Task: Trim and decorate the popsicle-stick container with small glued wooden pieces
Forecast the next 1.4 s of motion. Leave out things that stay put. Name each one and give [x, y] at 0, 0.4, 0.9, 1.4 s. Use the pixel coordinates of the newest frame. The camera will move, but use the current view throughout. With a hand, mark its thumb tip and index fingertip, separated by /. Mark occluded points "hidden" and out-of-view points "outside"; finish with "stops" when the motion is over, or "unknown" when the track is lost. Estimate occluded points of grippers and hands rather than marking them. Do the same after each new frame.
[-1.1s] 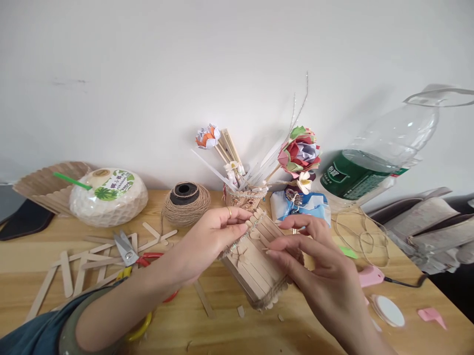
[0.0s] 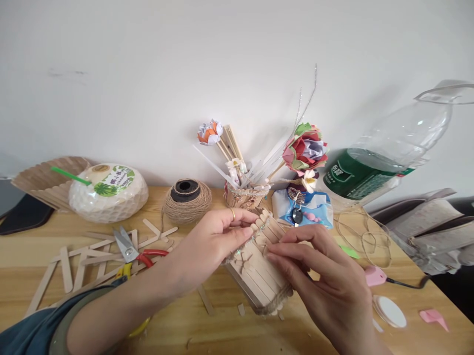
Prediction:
popsicle-stick container: [259, 264] [256, 258] [257, 264] [245, 276]
left hand: [259, 227]/[266, 218] [258, 229]/[267, 223] [255, 229]/[264, 226] [255, 243]/[266, 247]
right hand: [279, 249]/[270, 253] [278, 247]/[269, 253] [298, 248]/[288, 246] [301, 268]/[292, 268]

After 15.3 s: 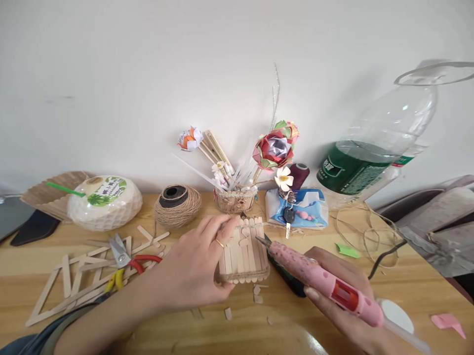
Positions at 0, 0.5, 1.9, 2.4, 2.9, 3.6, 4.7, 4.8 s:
popsicle-stick container: [243, 252] [245, 257] [245, 256] [242, 251] [229, 226] [226, 224] [224, 237] [223, 246]
pink hot glue gun: [330, 284] [319, 277] [319, 276] [333, 284] [342, 289] [317, 283] stops
small wooden piece: [228, 314] [228, 314] [228, 314] [228, 314] [228, 314] [228, 314] [246, 306] [268, 292]
left hand: [224, 272]/[240, 216] [226, 280]/[243, 221] [224, 277]/[241, 221] [224, 276]/[240, 218] [215, 253]/[223, 199] [212, 251]/[219, 196] [209, 266]/[220, 203] [206, 275]/[221, 208]

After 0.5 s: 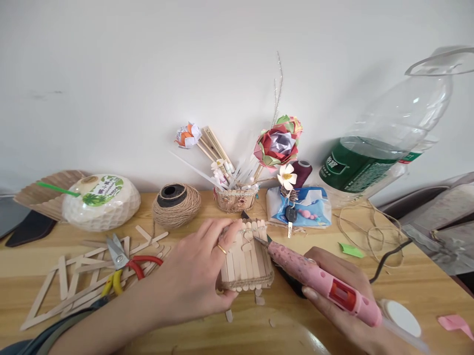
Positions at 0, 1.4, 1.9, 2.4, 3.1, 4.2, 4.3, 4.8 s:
popsicle-stick container: [246, 258] [246, 258] [242, 253] [229, 227] [226, 224] [224, 238] [223, 248] [224, 291]
pink hot glue gun: [327, 284] [328, 283] [340, 288] [347, 291] [323, 289] stops
small wooden piece: [229, 316] [229, 316] [229, 316] [229, 316] [229, 316] [247, 310] [271, 296] [246, 265]
left hand: [226, 283]/[243, 221] [224, 279]/[242, 221] [224, 278]/[241, 218] [215, 255]/[223, 199] [212, 253]/[219, 195] [208, 268]/[220, 203] [206, 277]/[221, 208] [196, 318]/[227, 246]

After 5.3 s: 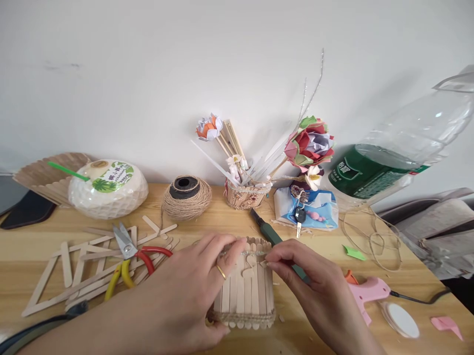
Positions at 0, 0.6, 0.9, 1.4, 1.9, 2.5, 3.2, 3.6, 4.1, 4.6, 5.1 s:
popsicle-stick container: [244, 286] [245, 286] [245, 285] [245, 286] [245, 286] [245, 287] [245, 286] [245, 286] [245, 290] [256, 287] [259, 300]
small wooden piece: [264, 262] [263, 262] [261, 262] [261, 262] [260, 262] [260, 261] [260, 261] [260, 260] [262, 267] [257, 251] hidden
left hand: [216, 312]/[249, 242] [213, 312]/[247, 243] [213, 313]/[245, 243] [213, 311]/[245, 243] [212, 312]/[247, 244] [216, 308]/[246, 243] [215, 311]/[245, 245] [216, 309]/[244, 245] [211, 317]/[241, 251] [216, 322]/[240, 235] [243, 321]/[247, 250]
right hand: [272, 259]/[271, 269] [279, 269]/[267, 262] [283, 277]/[261, 263] [288, 293]/[261, 268] [294, 301]/[256, 271] [290, 303]/[258, 271] [288, 300]/[257, 272] [287, 297]/[257, 271] [288, 264]/[282, 262] [260, 349]/[278, 236] [253, 339]/[256, 264]

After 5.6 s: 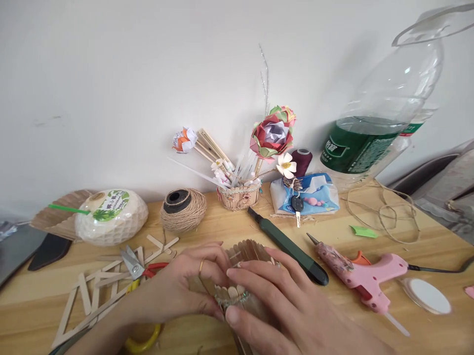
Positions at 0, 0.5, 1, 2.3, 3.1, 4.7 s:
popsicle-stick container: [248, 296] [248, 297] [252, 308] [232, 304] hidden [237, 325]
small wooden piece: hidden hidden [237, 286] [240, 277] hidden [234, 277]
left hand: [236, 306]/[224, 306] [234, 317]/[224, 313] [219, 350]/[242, 281] [226, 309]/[244, 294] unknown
right hand: [257, 336]/[216, 310] [254, 337]/[212, 311] [275, 349]/[252, 250] [248, 278]/[237, 279] [292, 233]/[280, 233] [387, 258]/[351, 241]

